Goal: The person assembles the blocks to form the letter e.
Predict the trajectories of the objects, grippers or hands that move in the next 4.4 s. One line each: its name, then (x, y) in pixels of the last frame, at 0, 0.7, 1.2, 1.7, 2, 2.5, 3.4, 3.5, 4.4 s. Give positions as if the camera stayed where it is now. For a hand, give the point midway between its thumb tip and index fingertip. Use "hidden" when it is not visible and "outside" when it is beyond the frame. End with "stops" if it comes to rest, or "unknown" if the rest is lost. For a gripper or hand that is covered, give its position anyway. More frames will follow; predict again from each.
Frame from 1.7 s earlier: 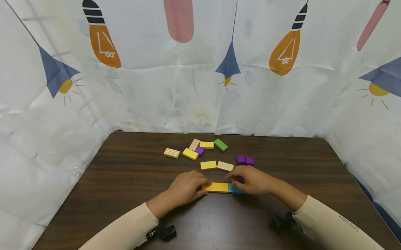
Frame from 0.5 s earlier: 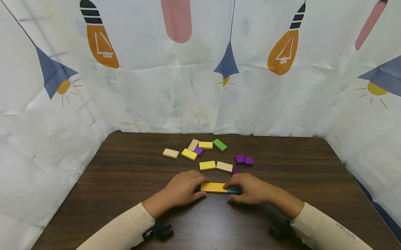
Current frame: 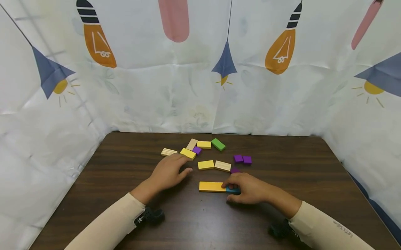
striped natural wood block: (169, 152) (169, 152) (170, 153) (169, 153) (168, 155) (175, 160) (185, 167) (186, 168) (190, 171)
left hand: (185, 166) (166, 155) (162, 154) (161, 154) (160, 155) (166, 162) (177, 170) (178, 171) (182, 175)

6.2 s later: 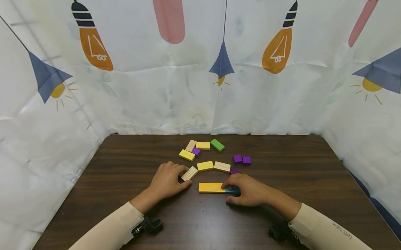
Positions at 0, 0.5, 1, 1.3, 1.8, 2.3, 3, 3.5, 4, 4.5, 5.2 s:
yellow rectangular block: (187, 156) (187, 156) (187, 156) (187, 156) (187, 155) (186, 155) (179, 161) (177, 172) (178, 181) (177, 188) (180, 195)
left hand: (182, 179) (182, 172) (177, 159) (178, 156) (181, 156) (180, 155) (172, 163) (169, 175) (170, 183) (170, 190) (173, 198)

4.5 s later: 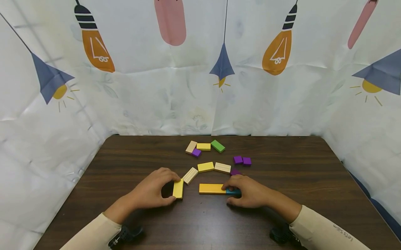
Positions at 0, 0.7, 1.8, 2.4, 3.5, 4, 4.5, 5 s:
left hand: (171, 191) (174, 199) (175, 197) (176, 197) (182, 189) (176, 198) (177, 198) (180, 174)

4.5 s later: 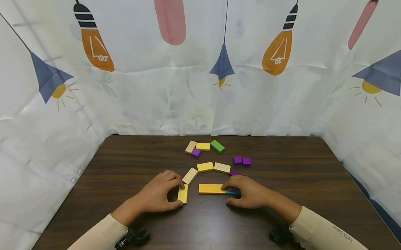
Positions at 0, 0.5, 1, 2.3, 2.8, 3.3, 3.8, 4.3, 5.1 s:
small purple cube: (196, 153) (196, 153) (196, 153) (196, 154) (194, 158) (192, 160) (192, 166) (194, 179) (194, 187)
left hand: (176, 198) (180, 174) (184, 160) (189, 157) (186, 160) (184, 162) (184, 169) (185, 182) (186, 191)

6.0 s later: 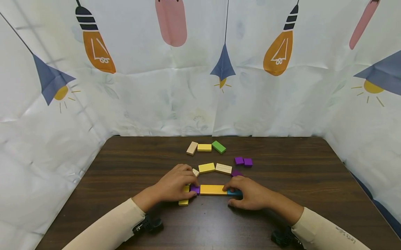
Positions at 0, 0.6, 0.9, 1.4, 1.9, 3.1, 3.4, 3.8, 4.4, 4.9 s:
plain pale wood block: (192, 148) (192, 148) (192, 148) (192, 148) (192, 148) (192, 148) (192, 148) (192, 149) (190, 151) (186, 155)
left hand: (190, 192) (178, 191) (176, 193) (178, 193) (180, 179) (184, 151) (185, 151) (186, 151) (184, 154) (179, 159)

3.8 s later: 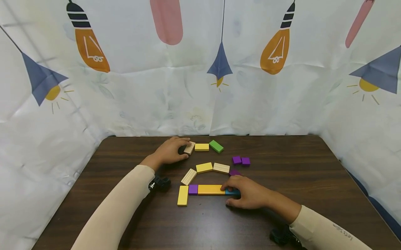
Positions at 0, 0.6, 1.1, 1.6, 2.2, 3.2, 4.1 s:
plain pale wood block: (189, 149) (188, 151) (183, 156) (180, 160) (182, 168) (185, 186) (185, 200)
left hand: (183, 151) (181, 154) (176, 159) (173, 165) (174, 174) (177, 193) (177, 209)

